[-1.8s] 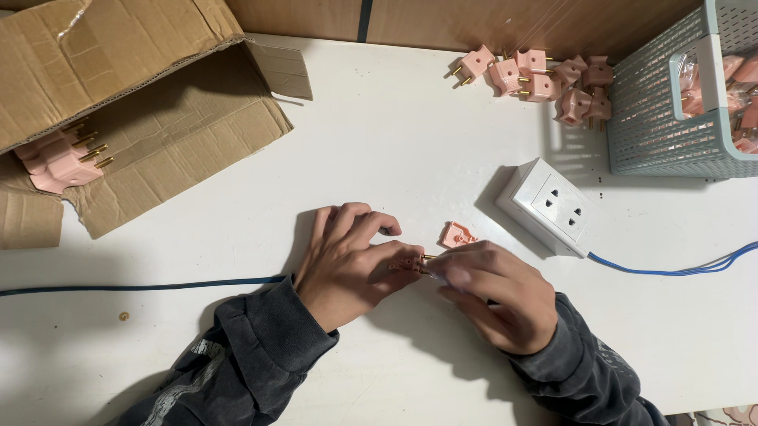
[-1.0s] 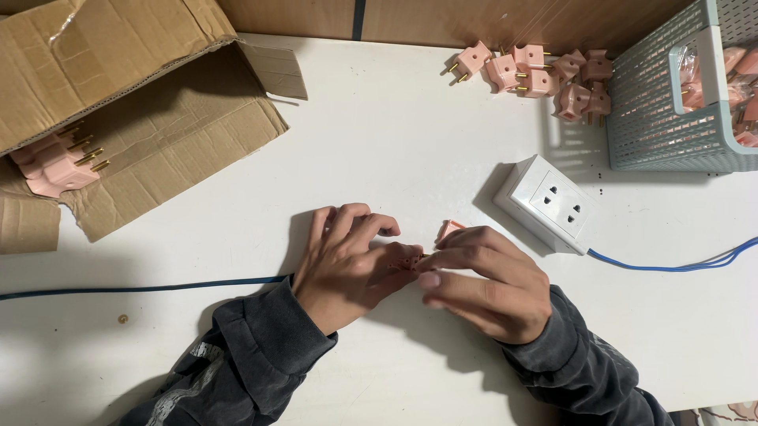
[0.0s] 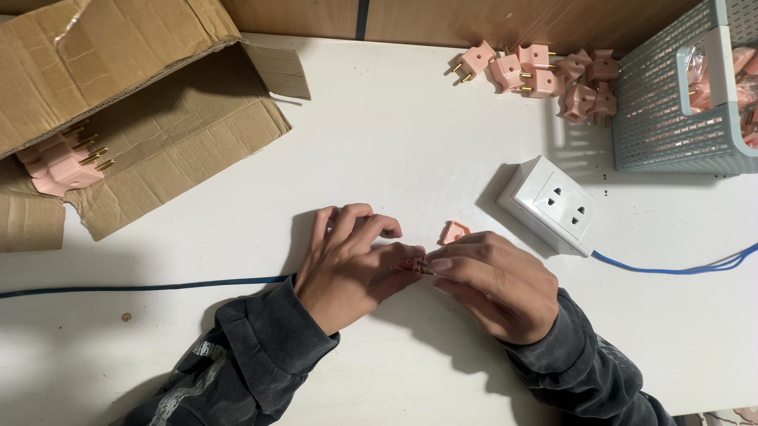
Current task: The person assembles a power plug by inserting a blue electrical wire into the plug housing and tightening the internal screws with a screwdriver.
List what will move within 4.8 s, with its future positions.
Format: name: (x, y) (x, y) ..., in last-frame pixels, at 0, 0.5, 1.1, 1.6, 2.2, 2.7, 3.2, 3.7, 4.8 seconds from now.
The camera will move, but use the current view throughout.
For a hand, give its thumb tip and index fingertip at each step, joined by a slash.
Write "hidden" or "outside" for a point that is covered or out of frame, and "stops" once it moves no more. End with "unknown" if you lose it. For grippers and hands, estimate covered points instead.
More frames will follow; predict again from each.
pink plug cover: (455, 233) (455, 233) (455, 233) (455, 233) (455, 233) (454, 239) (440, 246) (407, 254) (411, 271)
clear-handled screwdriver: (429, 267) (425, 271) (432, 276) (457, 281) (477, 206) (482, 216) stops
dark blue cable: (142, 288) (142, 288) (142, 288) (142, 288) (142, 288) (142, 288) (142, 288) (142, 288) (112, 287)
left hand: (422, 270)/(414, 257) (422, 270)/(412, 257) (422, 273)/(404, 263) (423, 279)/(409, 263) (403, 280)/(389, 234) unknown
right hand: (442, 282)/(439, 267) (441, 288)/(441, 274) (430, 279)/(435, 267) (458, 279)/(472, 280) (489, 220)/(491, 210) (464, 243)/(465, 218) (455, 272)/(460, 227) (414, 278)/(417, 244) (436, 286)/(417, 260)

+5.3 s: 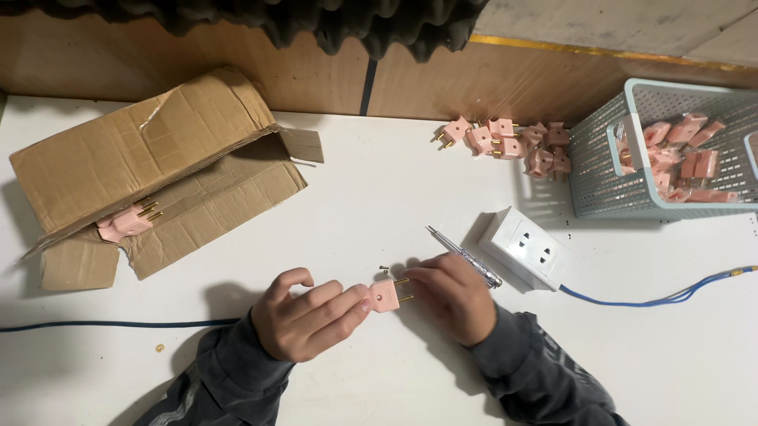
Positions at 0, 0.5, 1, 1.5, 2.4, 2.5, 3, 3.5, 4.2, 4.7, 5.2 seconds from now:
pink plug body with brass pins: (385, 297) (372, 283) (381, 289) (388, 304) (379, 268) (374, 261) (370, 247) (385, 264) (387, 267) (366, 247) (370, 252)
pink plug cover: (383, 296) (369, 282) (378, 288) (386, 303) (377, 266) (371, 259) (367, 245) (383, 262) (385, 265) (364, 245) (369, 249)
clear-handled screwdriver: (464, 257) (464, 257) (464, 257) (464, 257) (464, 257) (464, 257) (464, 257) (464, 257) (464, 257) (454, 276) (454, 306)
dark blue cable: (154, 325) (134, 326) (126, 327) (134, 326) (137, 333) (138, 332) (136, 325) (140, 330) stops
left hand: (360, 304)/(364, 304) (347, 289)/(352, 289) (361, 295)/(363, 294) (378, 306)/(375, 306) (370, 269)/(374, 263) (369, 263)/(373, 257) (362, 261)/(357, 248) (376, 280)/(380, 264) (379, 283)/(381, 269) (360, 263)/(357, 249) (363, 268)/(359, 255)
right hand: (414, 283)/(408, 271) (404, 272)/(395, 264) (421, 262)/(414, 265) (401, 292)/(395, 292) (420, 259)/(414, 247) (414, 264)/(409, 256) (403, 274)/(403, 270) (405, 276)/(396, 267) (418, 266)/(422, 253) (448, 279)/(444, 270) (423, 298)/(432, 290)

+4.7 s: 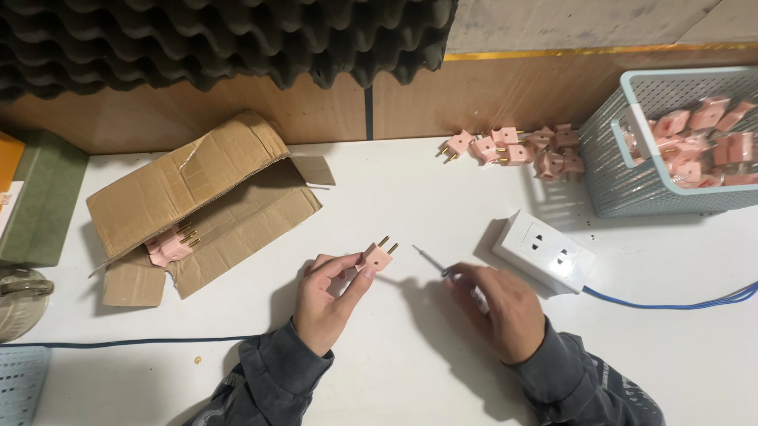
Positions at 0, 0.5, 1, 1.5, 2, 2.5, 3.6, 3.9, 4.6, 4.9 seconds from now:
pink plug body with brass pins: (375, 258) (381, 262) (383, 265) (382, 268) (379, 268) (375, 271) (386, 298) (392, 306) (392, 319) (393, 323)
pink plug cover: (373, 256) (379, 260) (381, 263) (380, 265) (377, 265) (372, 269) (381, 299) (387, 308) (387, 320) (390, 324)
clear-handled screwdriver: (451, 275) (448, 296) (461, 295) (464, 297) (465, 295) (452, 296) (411, 303) (420, 306) (430, 308) (433, 310)
dark blue cable: (178, 340) (184, 337) (189, 336) (196, 334) (203, 332) (207, 330) (168, 344) (168, 348) (161, 351) (160, 351)
left hand: (369, 272)/(368, 261) (374, 278)/(371, 267) (378, 280)/(374, 271) (378, 281)/(372, 274) (376, 283)/(366, 282) (376, 285)/(359, 289) (367, 303)/(364, 315) (376, 318)/(371, 324) (372, 327)/(370, 335) (373, 333)/(371, 339)
right hand: (457, 284)/(452, 275) (429, 301)/(437, 293) (429, 303)/(437, 296) (430, 306)/(436, 298) (429, 306)/(441, 275) (424, 312)/(436, 290) (434, 309)/(419, 305) (430, 313)/(429, 304) (434, 314)/(437, 303) (434, 320)/(433, 299)

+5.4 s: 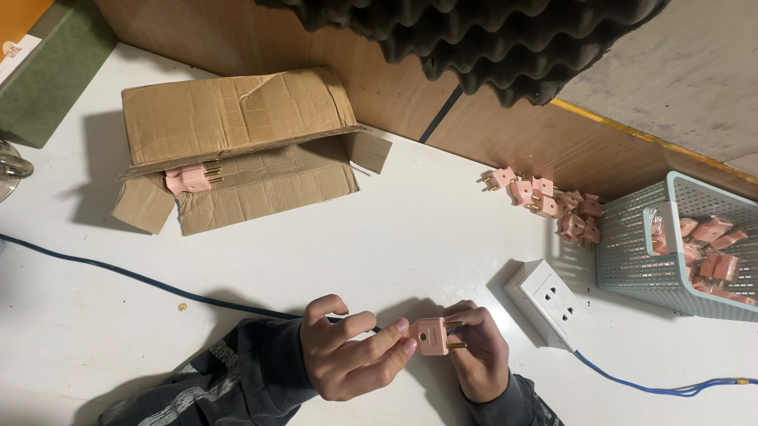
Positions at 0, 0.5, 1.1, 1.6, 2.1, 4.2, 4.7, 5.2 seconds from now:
pink plug body with brass pins: (431, 335) (429, 322) (394, 250) (389, 257) (433, 311) (434, 350) stops
pink plug cover: (428, 336) (423, 322) (392, 247) (387, 254) (433, 308) (435, 350) stops
clear-handled screwdriver: (454, 330) (452, 328) (445, 274) (444, 263) stops
white socket box: (546, 304) (546, 304) (546, 304) (544, 300) (475, 342) (456, 361) stops
dark blue cable: (178, 291) (173, 289) (174, 285) (167, 283) (181, 273) (151, 283) stops
left hand: (409, 339)/(404, 345) (408, 325)/(403, 332) (387, 269)/(368, 271) (377, 271)/(375, 258) (420, 309)/(440, 311) (486, 302)/(513, 276) (536, 319)/(559, 299) outside
right hand: (448, 334)/(450, 329) (442, 335)/(448, 328) (469, 292)/(459, 265) (521, 317)/(576, 273) (478, 386)/(493, 313) unknown

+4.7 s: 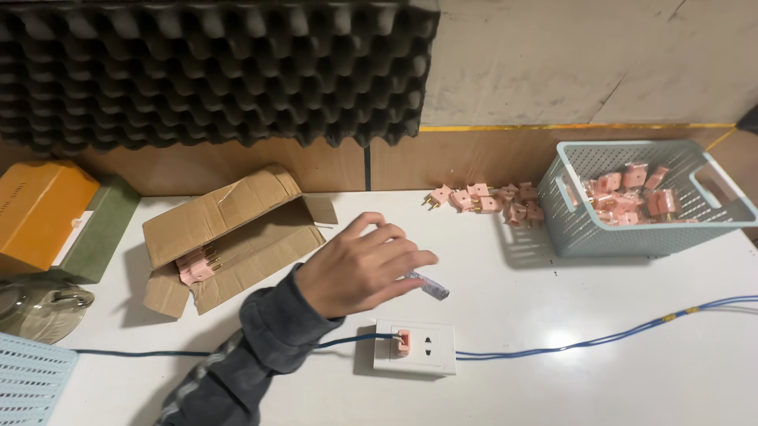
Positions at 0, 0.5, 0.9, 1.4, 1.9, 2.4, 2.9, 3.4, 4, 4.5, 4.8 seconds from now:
left hand: (426, 279)/(433, 259) (394, 236)/(420, 161) (443, 255)/(451, 187) (432, 256)/(441, 190) (448, 271)/(488, 224) (422, 259)/(418, 156) (450, 217)/(425, 192) (423, 306)/(402, 194) (406, 281)/(415, 172) (415, 307)/(436, 186) (420, 304)/(439, 186)

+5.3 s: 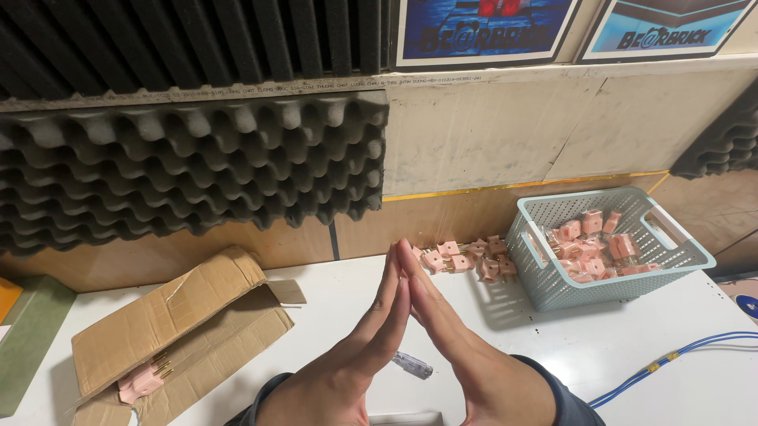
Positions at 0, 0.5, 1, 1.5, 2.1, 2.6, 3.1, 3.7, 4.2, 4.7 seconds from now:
left hand: (434, 424)/(413, 283) outside/(409, 278) outside/(409, 277) outside/(409, 275) outside/(408, 274) outside/(408, 272) (422, 401)/(409, 278) outside/(403, 267) (433, 422)/(405, 270) (454, 294)/(438, 255)
right hand: outside/(406, 280) outside/(405, 272) outside/(404, 272) outside/(407, 271) outside/(404, 271) outside/(404, 273) outside/(404, 274) outside/(405, 267) (422, 425)/(411, 268) (464, 277)/(450, 254)

